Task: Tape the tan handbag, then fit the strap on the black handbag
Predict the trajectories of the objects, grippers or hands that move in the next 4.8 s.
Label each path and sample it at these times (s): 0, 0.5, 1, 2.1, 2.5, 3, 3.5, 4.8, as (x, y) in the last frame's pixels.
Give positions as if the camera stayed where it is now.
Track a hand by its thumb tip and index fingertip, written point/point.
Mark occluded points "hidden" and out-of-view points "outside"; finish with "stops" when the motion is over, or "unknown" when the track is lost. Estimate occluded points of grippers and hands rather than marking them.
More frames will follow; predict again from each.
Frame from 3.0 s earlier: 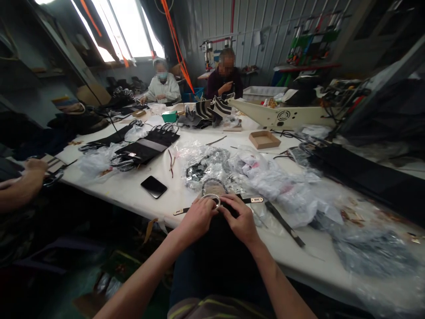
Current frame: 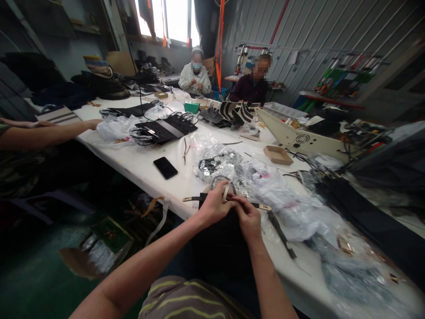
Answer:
thin roll of tape: (226, 191) (224, 193) (223, 193) (215, 190) (219, 191) (219, 192) (216, 190) hidden
left hand: (234, 203)/(231, 182) (229, 201)/(229, 185) (228, 200)/(227, 187) (218, 197)/(220, 186) (219, 204)/(223, 186) (219, 203)/(223, 187) (218, 199)/(220, 185) (218, 200)/(222, 201)
right hand: (234, 203)/(232, 199) (235, 202)/(233, 199) (234, 202)/(234, 196) (232, 203)/(229, 204) (229, 204)/(225, 203) (226, 204)/(226, 203) (226, 201)/(225, 203) (225, 197)/(219, 198)

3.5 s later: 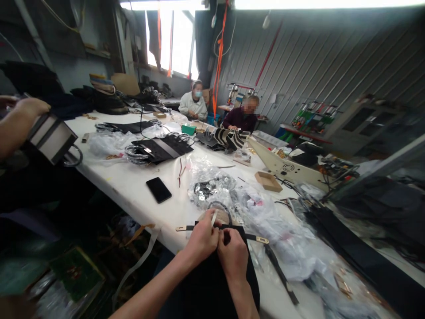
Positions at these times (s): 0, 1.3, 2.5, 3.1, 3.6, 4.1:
thin roll of tape: (214, 218) hidden hidden (165, 206) (168, 208) (171, 210)
black handbag with gold hardware: (218, 265) (219, 269) (213, 248) (220, 265) (220, 265) (224, 266)
left hand: (216, 229)/(218, 212) (218, 233)/(222, 232) (208, 229)/(209, 234) (169, 211)/(169, 192) (188, 216)/(190, 204) (215, 237)/(221, 231)
right hand: (223, 231)/(223, 233) (226, 230)/(218, 229) (225, 236)/(218, 235) (240, 240)/(238, 234) (240, 242)/(239, 235) (235, 236)/(231, 233)

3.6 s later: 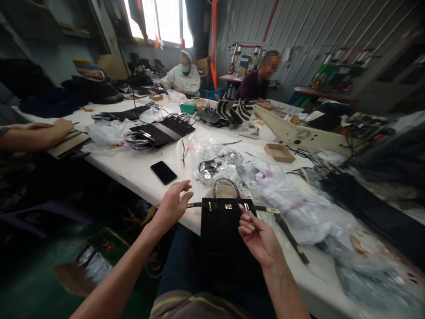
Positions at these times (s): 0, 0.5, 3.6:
left hand: (193, 193)/(194, 183) (222, 211)/(228, 205) (227, 210)/(227, 210)
right hand: (247, 214)/(246, 208) (243, 209)/(238, 206) (231, 214)/(230, 209)

